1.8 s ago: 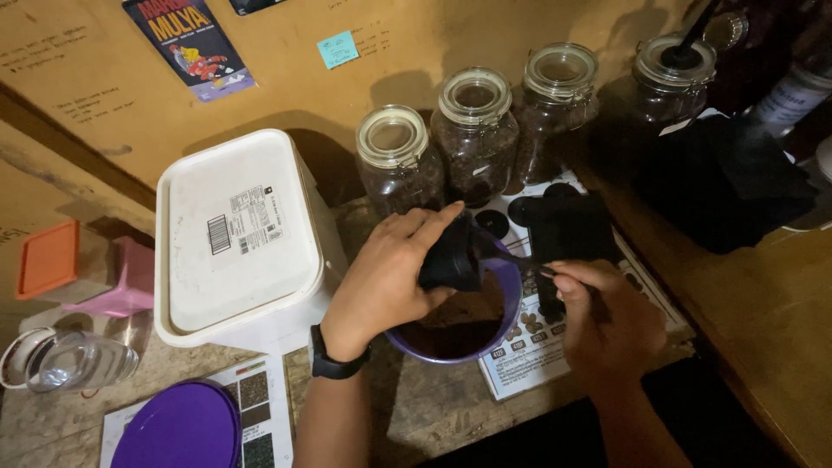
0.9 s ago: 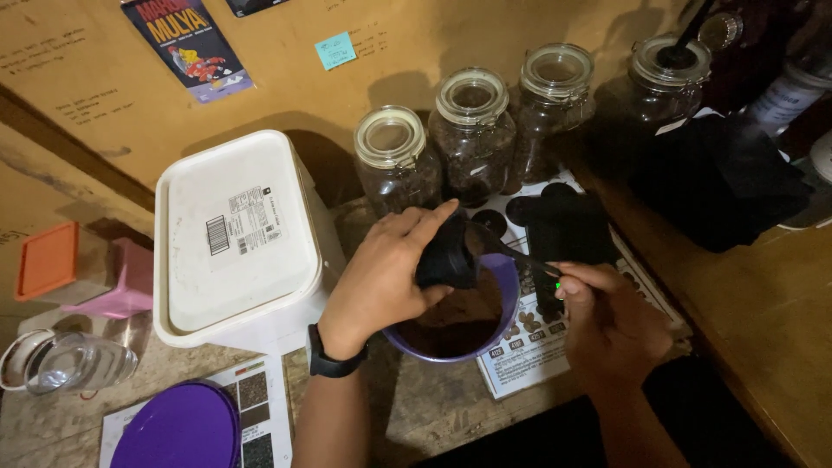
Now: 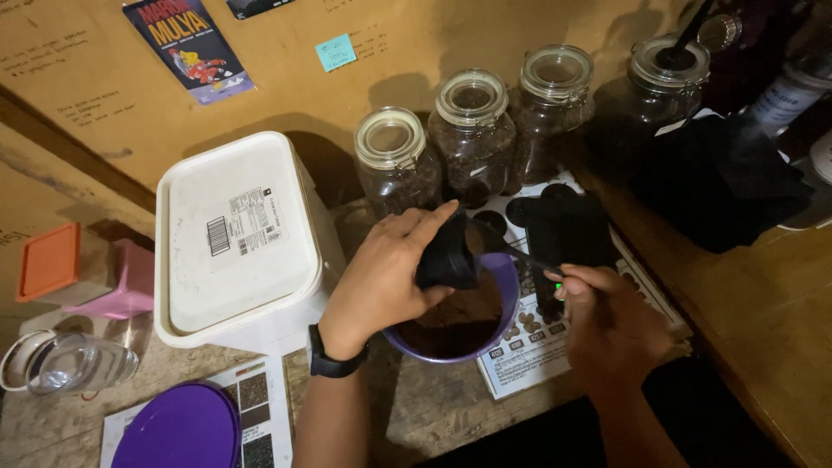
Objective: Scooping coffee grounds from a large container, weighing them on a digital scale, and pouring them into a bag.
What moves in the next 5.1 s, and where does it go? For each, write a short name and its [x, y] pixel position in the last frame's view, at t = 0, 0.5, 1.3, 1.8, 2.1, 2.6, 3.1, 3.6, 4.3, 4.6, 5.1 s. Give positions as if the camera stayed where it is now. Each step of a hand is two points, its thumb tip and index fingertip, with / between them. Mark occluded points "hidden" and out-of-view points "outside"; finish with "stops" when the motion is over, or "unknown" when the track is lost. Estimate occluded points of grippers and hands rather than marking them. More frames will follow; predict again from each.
small black pouch bag: [449, 254] [430, 238] [551, 184] [580, 192] [583, 193] [584, 194] [584, 194] [570, 175] [422, 244] [420, 263] [422, 265]
long dark spoon: [523, 256] [543, 270] hidden hidden hidden hidden hidden hidden [499, 309] [492, 303] [535, 294]
left hand: [449, 291]/[455, 201] [438, 278]/[431, 187] [585, 224]/[539, 144] [607, 228]/[577, 155] [614, 234]/[576, 155] [617, 236]/[566, 151] [619, 234]/[567, 153] [599, 212]/[565, 143] [436, 284]/[428, 206] [438, 301]/[441, 229] [421, 301]/[437, 231]
right hand: [580, 277]/[569, 272] [619, 288]/[597, 282] [667, 286]/[665, 280] [661, 289]/[657, 292] [656, 293]/[652, 293] [659, 295]/[654, 294] [659, 294]/[655, 294] [652, 294]/[650, 291] [511, 333]/[526, 298] [510, 319]/[505, 304] [614, 331]/[592, 314]

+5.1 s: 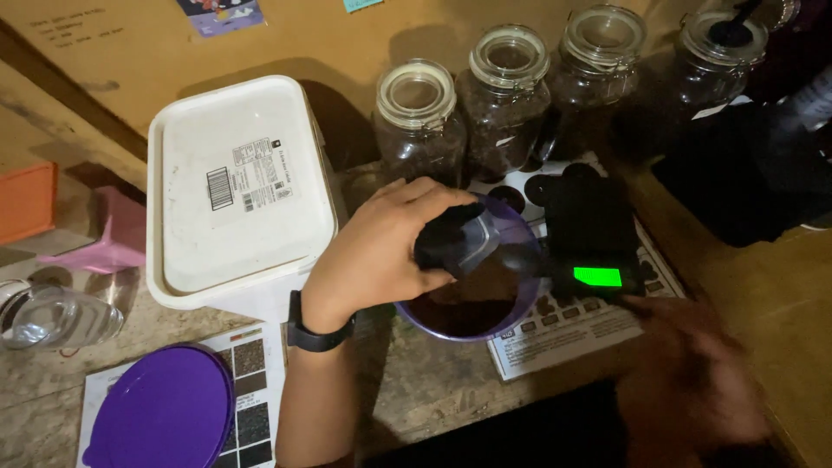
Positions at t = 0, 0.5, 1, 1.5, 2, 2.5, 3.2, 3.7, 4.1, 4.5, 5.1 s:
small black pouch bag: [455, 239] [500, 264] [488, 255] [472, 229] [468, 207] [537, 206] [637, 172] [640, 178] [640, 176] [639, 175] [662, 151]
long dark spoon: [569, 278] [527, 282] [564, 265] [589, 267] [527, 293] hidden hidden hidden hidden hidden hidden
left hand: [450, 278]/[476, 202] [483, 293]/[514, 226] [472, 287]/[498, 210] [467, 269]/[473, 189] [482, 245]/[465, 160] [571, 250]/[534, 160] [657, 210]/[639, 134] [670, 228]/[634, 139] [671, 226]/[631, 135] [670, 222]/[623, 134] [679, 190]/[671, 107]
right hand: [656, 324]/[631, 304] [549, 295]/[545, 286] [640, 281]/[639, 278] [682, 288]/[680, 286] [559, 317]/[553, 304] [677, 297]/[660, 289] [678, 284]/[679, 281] stops

